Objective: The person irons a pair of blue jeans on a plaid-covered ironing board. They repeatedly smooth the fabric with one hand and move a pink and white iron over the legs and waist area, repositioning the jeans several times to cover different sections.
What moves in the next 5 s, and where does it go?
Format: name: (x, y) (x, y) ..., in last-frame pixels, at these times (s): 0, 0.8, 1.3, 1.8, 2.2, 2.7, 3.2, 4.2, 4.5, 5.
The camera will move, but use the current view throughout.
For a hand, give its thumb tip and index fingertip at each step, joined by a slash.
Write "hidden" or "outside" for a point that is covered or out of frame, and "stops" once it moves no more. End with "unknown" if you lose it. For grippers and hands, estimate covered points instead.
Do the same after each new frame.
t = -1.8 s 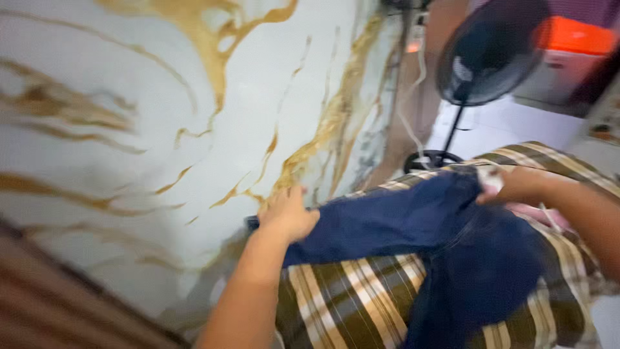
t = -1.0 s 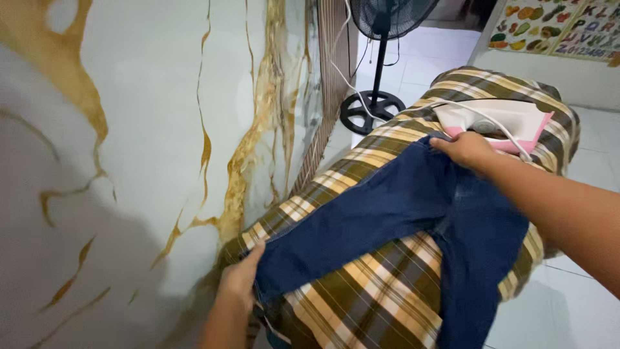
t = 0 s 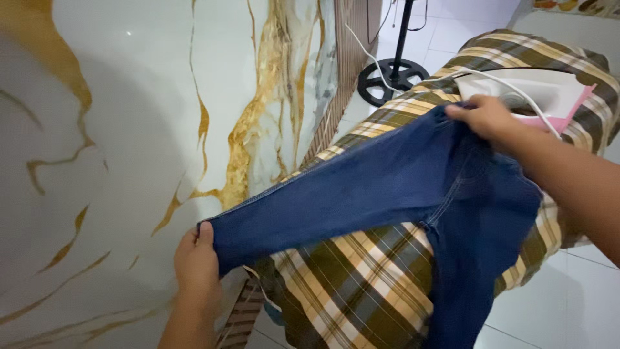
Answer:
blue jeans: (434, 199) (431, 200) (429, 207) (429, 207) (429, 207) (429, 207) (429, 207) (422, 213) (424, 212) (422, 203)
pink and white iron: (528, 97) (528, 97) (519, 95) (514, 101) (440, 160) (430, 175) (468, 192) (392, 181) (370, 179) (332, 204)
left hand: (207, 224)/(215, 228) (346, 180)/(342, 156) (395, 209)/(380, 173) (393, 214)/(360, 181) (369, 227)/(333, 202) (371, 232)/(334, 202) (369, 239)/(336, 207) (250, 239)/(242, 253) (248, 227)/(244, 235) (246, 234)/(245, 228)
right hand: (448, 113)/(459, 115) (408, 163)/(411, 136) (484, 122)/(491, 117) (477, 85)/(516, 74) (402, 149)/(438, 138) (396, 166)/(428, 156) (432, 175)/(470, 174) (370, 178)/(397, 163) (345, 167)/(374, 158) (310, 197)/(337, 181)

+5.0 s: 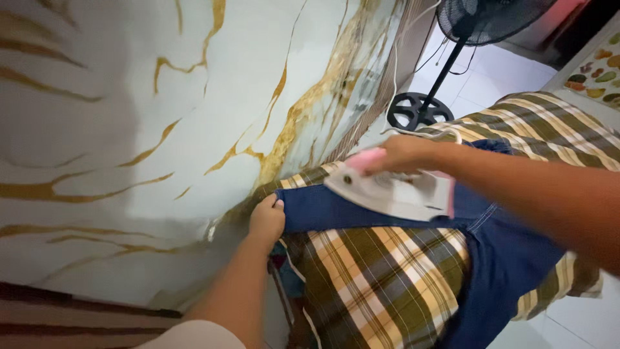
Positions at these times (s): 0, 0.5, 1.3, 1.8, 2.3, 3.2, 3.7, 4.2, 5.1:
pink and white iron: (395, 187) (387, 199) (297, 201) (397, 194) (447, 191) (460, 198) (512, 199) (481, 191) (451, 166)
left hand: (280, 201)/(277, 196) (279, 216)/(278, 207) (212, 269)/(220, 267) (286, 202)/(286, 201) (382, 203)/(353, 181) (409, 202)/(377, 178) (406, 210)/(376, 187) stops
right hand: (364, 179)/(387, 175) (357, 196)/(379, 182) (266, 214)/(289, 193) (363, 187)/(398, 173) (416, 184)/(442, 176) (432, 177)/(460, 180) (476, 172)/(509, 183) (454, 163)/(485, 173) (424, 147)/(452, 153)

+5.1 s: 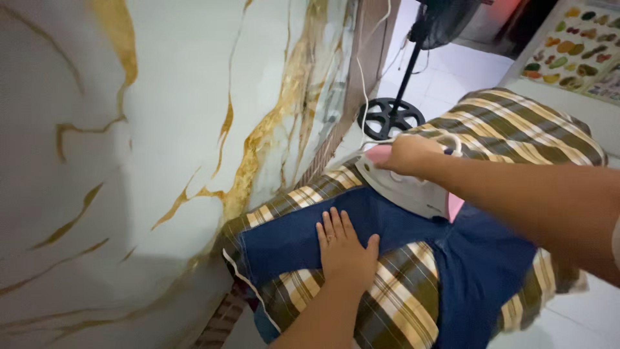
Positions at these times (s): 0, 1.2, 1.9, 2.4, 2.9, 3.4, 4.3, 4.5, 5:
blue jeans: (426, 229) (426, 229) (426, 229) (426, 229) (426, 229) (426, 229) (497, 257) outside outside
pink and white iron: (410, 182) (365, 233) (266, 261) (369, 224) (560, 236) (516, 143) (570, 155) stops
left hand: (375, 235)/(340, 211) (281, 251)/(226, 268) (187, 289)/(196, 287) (252, 221)/(267, 230) (429, 214)/(408, 183) (411, 213)/(392, 184) (384, 198)/(365, 191) outside outside
right hand: (380, 167)/(408, 168) (333, 210)/(366, 214) (242, 261)/(271, 234) (333, 211)/(365, 199) (523, 211)/(557, 222) (481, 156)/(489, 149) (566, 223)/(565, 220) outside outside

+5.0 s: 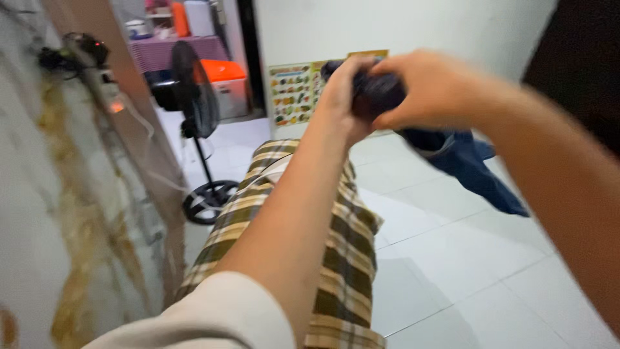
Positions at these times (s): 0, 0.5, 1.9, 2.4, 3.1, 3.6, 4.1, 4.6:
blue jeans: (446, 145) (274, 270) (221, 338) stops
pink and white iron: (278, 170) (278, 170) (295, 169) (288, 183) (306, 227) (303, 215) (250, 246) (242, 291)
left hand: (368, 59)/(380, 62) (191, 301)/(186, 323) (302, 236)/(290, 219) (228, 265)/(229, 259) (239, 285)/(209, 277) (242, 285)/(212, 277) (190, 313)/(157, 307) (145, 348)/(110, 348)
right hand: (375, 131)/(370, 77) outside/(278, 319) (293, 191)/(287, 186) (273, 176)/(287, 176) (286, 205)/(300, 214) (280, 193)/(301, 199) (228, 241)/(263, 238) (224, 288)/(256, 278)

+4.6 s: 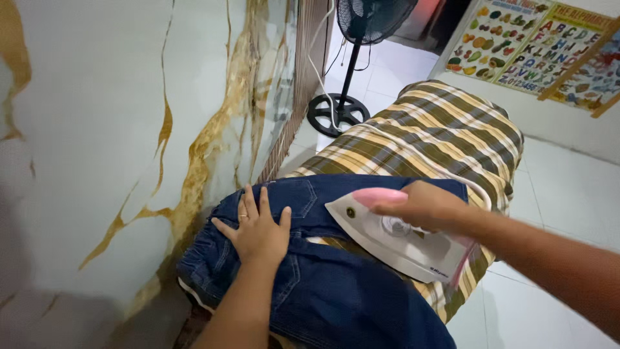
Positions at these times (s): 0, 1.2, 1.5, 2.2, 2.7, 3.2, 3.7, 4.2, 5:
blue jeans: (310, 247) (326, 247) (315, 250) (298, 271) (306, 264) (315, 244) stops
pink and white iron: (402, 233) (400, 224) (399, 226) (364, 231) (313, 227) (495, 222) (483, 215) (479, 194) (476, 145)
left hand: (284, 211)/(261, 191) (266, 231)/(223, 226) (230, 215)/(198, 196) (297, 313)/(290, 299) (312, 298)/(310, 299) (379, 195)/(363, 174) (396, 221)/(379, 192) (397, 224)/(381, 194) (387, 223)/(371, 193)
right hand: (374, 213)/(400, 223) (385, 217)/(401, 205) (383, 216)/(402, 204) (344, 228)/(364, 213) (273, 222)/(314, 211) (473, 191)/(503, 218) (468, 184)/(487, 210) (463, 161)/(478, 188) (434, 162)/(437, 160)

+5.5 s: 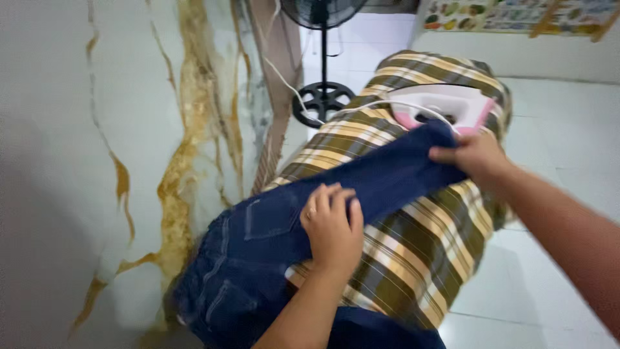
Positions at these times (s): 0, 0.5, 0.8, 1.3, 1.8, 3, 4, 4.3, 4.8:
blue jeans: (300, 242) (390, 223) (381, 229) (381, 235) stops
pink and white iron: (441, 107) (441, 107) (450, 109) (427, 152) (366, 181) (338, 197) (336, 219) (392, 236) (341, 184)
left hand: (358, 201)/(353, 190) (340, 204)/(292, 173) (317, 198)/(309, 187) (337, 203)/(306, 186) (366, 252)/(316, 218) (368, 296)/(302, 239) (369, 296)/(308, 243) stops
right hand: (435, 156)/(441, 153) (487, 135)/(492, 126) (431, 133)/(437, 125) (403, 138)/(438, 146) (337, 156)/(373, 162) (326, 171)/(363, 173) (327, 209)/(351, 188) (380, 219)/(407, 207) (315, 169)/(341, 154)

